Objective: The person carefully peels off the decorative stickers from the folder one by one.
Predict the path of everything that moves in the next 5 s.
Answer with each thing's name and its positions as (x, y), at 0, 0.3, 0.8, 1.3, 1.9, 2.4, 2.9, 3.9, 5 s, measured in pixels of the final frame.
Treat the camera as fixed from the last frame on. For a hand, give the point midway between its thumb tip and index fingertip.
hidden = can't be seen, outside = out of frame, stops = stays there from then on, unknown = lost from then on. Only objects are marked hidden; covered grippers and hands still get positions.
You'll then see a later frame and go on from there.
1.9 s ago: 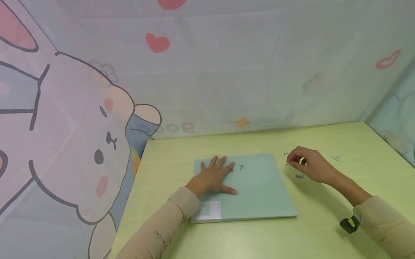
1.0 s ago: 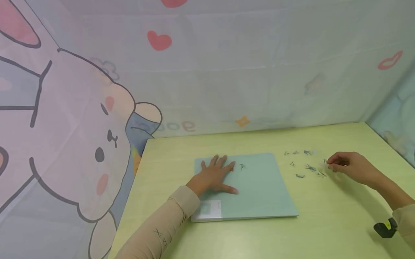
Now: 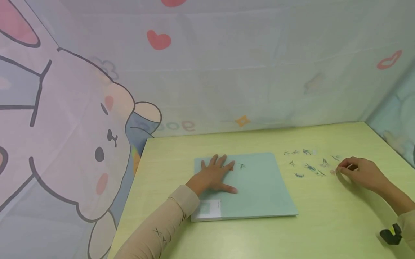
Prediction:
green sprig sticker: (242, 165) (242, 165) (242, 165) (242, 165) (242, 165) (242, 165) (242, 165) (242, 166) (254, 164)
right hand: (327, 166) (322, 164) (294, 155) (273, 149) (253, 151) (244, 155) (239, 162) (238, 164) (250, 160)

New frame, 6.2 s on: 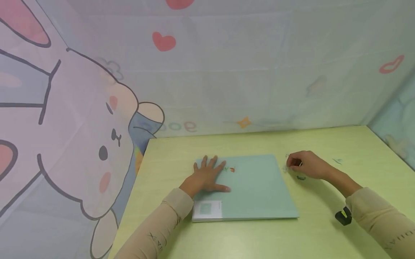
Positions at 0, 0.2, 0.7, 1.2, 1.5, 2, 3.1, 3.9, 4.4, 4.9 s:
right hand: (282, 165) (281, 167) (281, 166) (276, 165) (275, 168) (280, 167) (251, 159) (226, 166) stops

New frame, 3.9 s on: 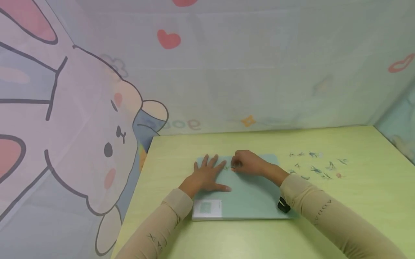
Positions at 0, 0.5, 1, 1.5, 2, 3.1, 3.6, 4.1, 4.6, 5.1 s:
orange-red flower sticker: (233, 170) (233, 169) (233, 168) (233, 168) (242, 165) (302, 171) (319, 181) (322, 187) stops
right hand: (229, 165) (230, 167) (231, 166) (231, 166) (240, 162) (297, 166) (311, 177) (312, 180) (302, 173) unknown

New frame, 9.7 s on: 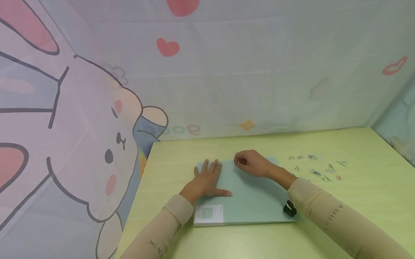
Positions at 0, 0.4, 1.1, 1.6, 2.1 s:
small green leaf sticker: (236, 168) (248, 166) (279, 165) (295, 179) hidden
right hand: (234, 163) (245, 162) (274, 161) (291, 177) unknown

